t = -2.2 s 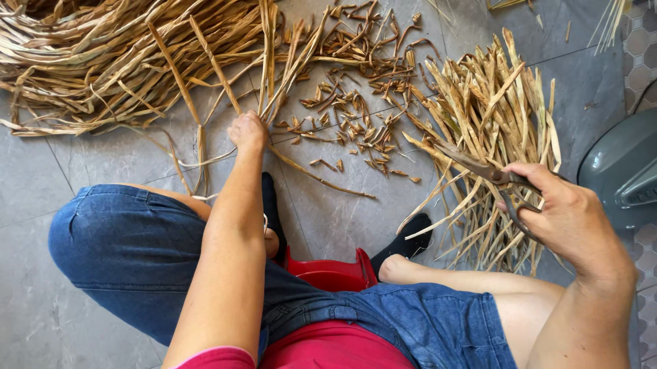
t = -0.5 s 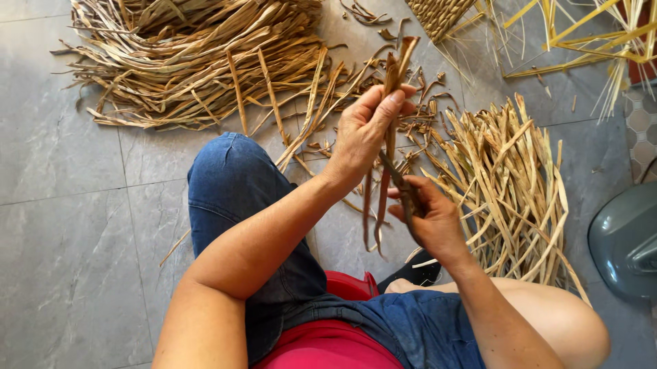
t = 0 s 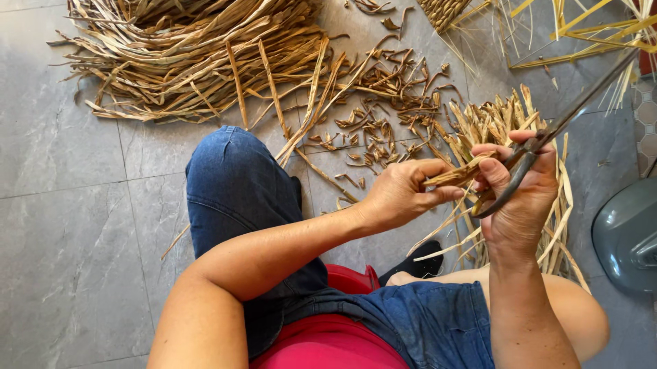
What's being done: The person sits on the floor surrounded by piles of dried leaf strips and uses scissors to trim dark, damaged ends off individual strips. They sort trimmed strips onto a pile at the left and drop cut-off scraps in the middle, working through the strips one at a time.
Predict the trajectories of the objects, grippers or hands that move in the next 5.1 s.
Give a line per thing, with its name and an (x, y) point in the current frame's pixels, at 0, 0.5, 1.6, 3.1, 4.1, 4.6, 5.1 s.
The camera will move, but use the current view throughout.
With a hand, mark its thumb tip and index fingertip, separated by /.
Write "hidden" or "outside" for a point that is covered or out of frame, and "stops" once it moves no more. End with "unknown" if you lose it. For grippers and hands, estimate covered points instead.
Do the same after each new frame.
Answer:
large metal scissors: (536, 144) (505, 162) (469, 156) (443, 170) (446, 147) (580, 161) (401, 223)
pair of dried brown leaf strips: (452, 178) (420, 174) (410, 167) (404, 162) (414, 170) (487, 167) (330, 114)
left hand: (457, 195)/(450, 186) (441, 161)/(444, 156) (432, 150)/(432, 148) (426, 149)/(421, 141) (434, 151)/(432, 139) (419, 149)/(446, 172) (306, 43)/(325, 33)
right hand: (485, 158)/(514, 139) (465, 173)/(493, 143) (431, 178)/(450, 154) (409, 189)/(438, 152) (409, 170)/(429, 150) (511, 172)/(530, 146) (378, 242)/(378, 223)

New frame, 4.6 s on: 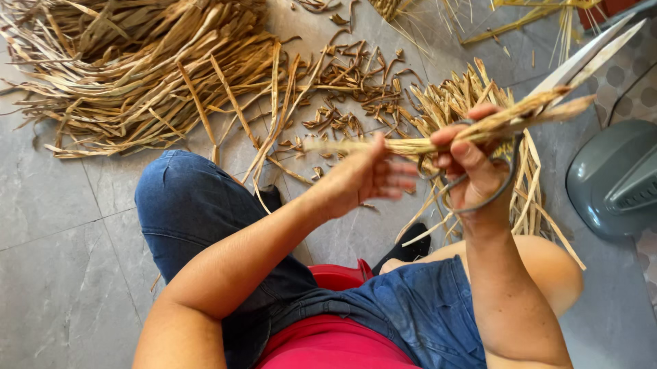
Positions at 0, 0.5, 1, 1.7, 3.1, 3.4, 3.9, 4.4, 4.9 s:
large metal scissors: (518, 121) (376, 211) (415, 161) (422, 143) (538, 188) (553, 181) (493, 155) (447, 135) (402, 115)
pair of dried brown leaf strips: (441, 141) (285, 116) (283, 120) (314, 162) (547, 202) hidden hidden hidden hidden
bunch of three dried leaf strips: (277, 127) (277, 127) (277, 127) (277, 127) (277, 127) (277, 127) (274, 124) (270, 112) (355, 158)
left hand: (377, 136)/(409, 153) (246, 51)/(264, 38) (307, 90)/(320, 73) (351, 157)/(355, 153) (369, 242)/(382, 223) (333, 200)/(334, 182) (271, 130)/(266, 129) (272, 111)/(265, 113) (355, 146)/(354, 142)
right hand: (459, 142)/(474, 115) (357, 233)/(355, 215) (403, 188)/(400, 155) (415, 175)/(412, 153) (541, 198)/(537, 179) (538, 197)/(549, 171) (499, 179)/(502, 143) (459, 157)/(453, 123) (380, 122)/(388, 110)

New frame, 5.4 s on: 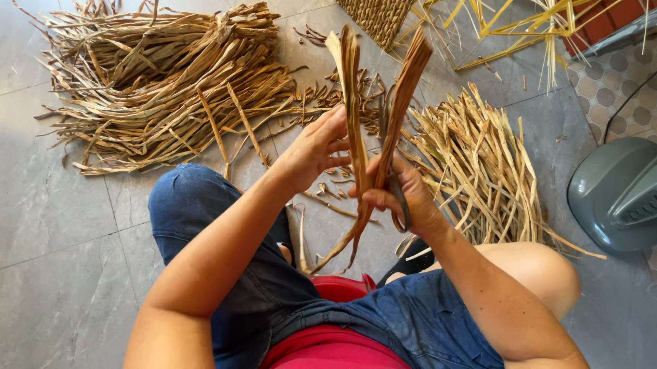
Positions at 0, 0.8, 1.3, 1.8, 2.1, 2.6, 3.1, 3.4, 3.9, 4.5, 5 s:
large metal scissors: (390, 169) (362, 188) (383, 152) (378, 152) (379, 154) (376, 147) (382, 147) (398, 150) (378, 156) (384, 158) (383, 148)
bunch of three dried leaf strips: (368, 169) (326, 132) (320, 127) (341, 135) (340, 136) (334, 139) (341, 142) (337, 142) (344, 150) (350, 151) (338, 136)
left hand: (335, 114)/(353, 113) (346, 112)/(347, 102) (343, 117)/(339, 112) (360, 128)/(358, 126) (359, 129)/(356, 128) (356, 128)/(355, 126) (364, 133)/(362, 135) (355, 124)/(356, 125) (358, 127)/(360, 124) (363, 136)/(370, 133) (347, 122)/(349, 125)
right hand: (364, 196)/(369, 172) (347, 199)/(353, 192) (367, 170)/(371, 146) (357, 179)/(377, 139) (358, 175)/(370, 146) (358, 173)/(366, 154) (365, 168)/(370, 155) (365, 170)/(380, 149) (352, 175)/(364, 158) (358, 180)/(362, 160) (358, 170)/(376, 142)

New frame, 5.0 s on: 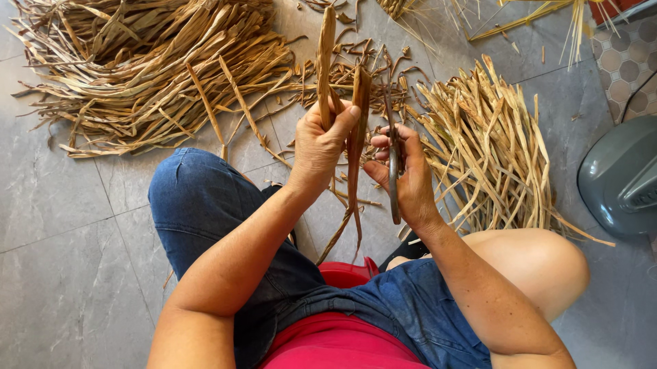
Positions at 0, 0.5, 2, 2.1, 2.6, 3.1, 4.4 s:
large metal scissors: (392, 138) (387, 139) (452, 114) (459, 111) (452, 114) (416, 125) (390, 141)
bunch of three dried leaf strips: (346, 144) (352, 144) (382, 154) (385, 158) (369, 164) (361, 160) (349, 162)
left hand: (353, 109)/(355, 111) (362, 116)/(361, 120) (389, 149)/(385, 146) (403, 161)/(398, 150) (365, 118)/(374, 129) (384, 133)/(387, 130) (365, 116)/(367, 112)
right hand: (364, 163)/(384, 131) (359, 165)/(390, 136) (403, 132)/(430, 110) (408, 128)/(433, 107) (408, 140)/(431, 119) (386, 148)/(405, 114) (363, 169)/(389, 130)

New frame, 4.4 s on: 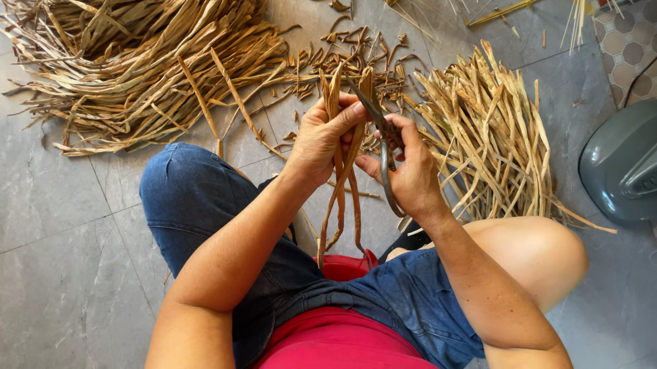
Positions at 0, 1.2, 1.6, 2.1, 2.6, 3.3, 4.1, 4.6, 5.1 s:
large metal scissors: (385, 131) (363, 137) (486, 116) (377, 182) (380, 206) (395, 135) (428, 118) (438, 122) (439, 118)
bunch of three dried leaf strips: (344, 154) (341, 143) (436, 107) (320, 113) (290, 131) (326, 160) (313, 162) (312, 159) (310, 154)
left hand: (359, 106)/(361, 102) (349, 85)/(357, 68) (374, 116)/(386, 157) (307, 76)/(323, 67) (285, 75)/(303, 66) (361, 125)/(369, 117) (347, 132)/(347, 122) (345, 132)/(345, 123) (341, 112)/(338, 114)
right hand: (358, 161)/(384, 120) (334, 170)/(352, 141) (448, 98)/(476, 84) (361, 212)/(366, 196) (381, 223)/(367, 203) (379, 162)/(391, 129) (405, 136)/(420, 120) (409, 152)/(439, 112) (414, 131)/(423, 121)

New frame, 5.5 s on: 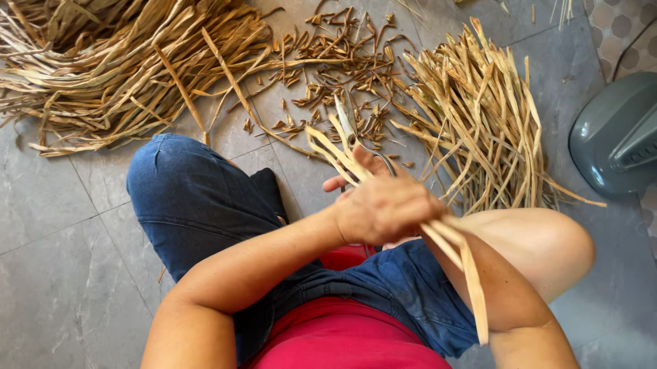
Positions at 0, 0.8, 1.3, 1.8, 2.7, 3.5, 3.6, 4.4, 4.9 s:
large metal scissors: (352, 144) (546, 155) (561, 127) (425, 159) (402, 119) (379, 135) (370, 135) (439, 87) (449, 84)
bunch of three dried leaf strips: (400, 203) (554, 159) hidden hidden hidden hidden hidden hidden hidden
long bent dried leaf strips: (257, 121) (257, 121) (257, 121) (245, 107) (253, 117) (318, 118) (314, 118) (360, 146) (365, 134)
left hand: (426, 223)/(440, 213) (392, 216)/(410, 199) (308, 131)/(306, 124) (261, 93)/(253, 87) (269, 106)/(255, 110) (286, 100)/(292, 82) (278, 74)/(281, 52) (366, 125)/(382, 125) (380, 126)/(391, 126)
right hand: (370, 157)/(348, 160) (546, 171)/(543, 147) (544, 142)/(555, 124) (445, 174)/(432, 145) (405, 142)/(404, 111) (362, 153)/(364, 129) (359, 165)/(359, 140) (396, 124)/(422, 82) (404, 109)/(429, 75)

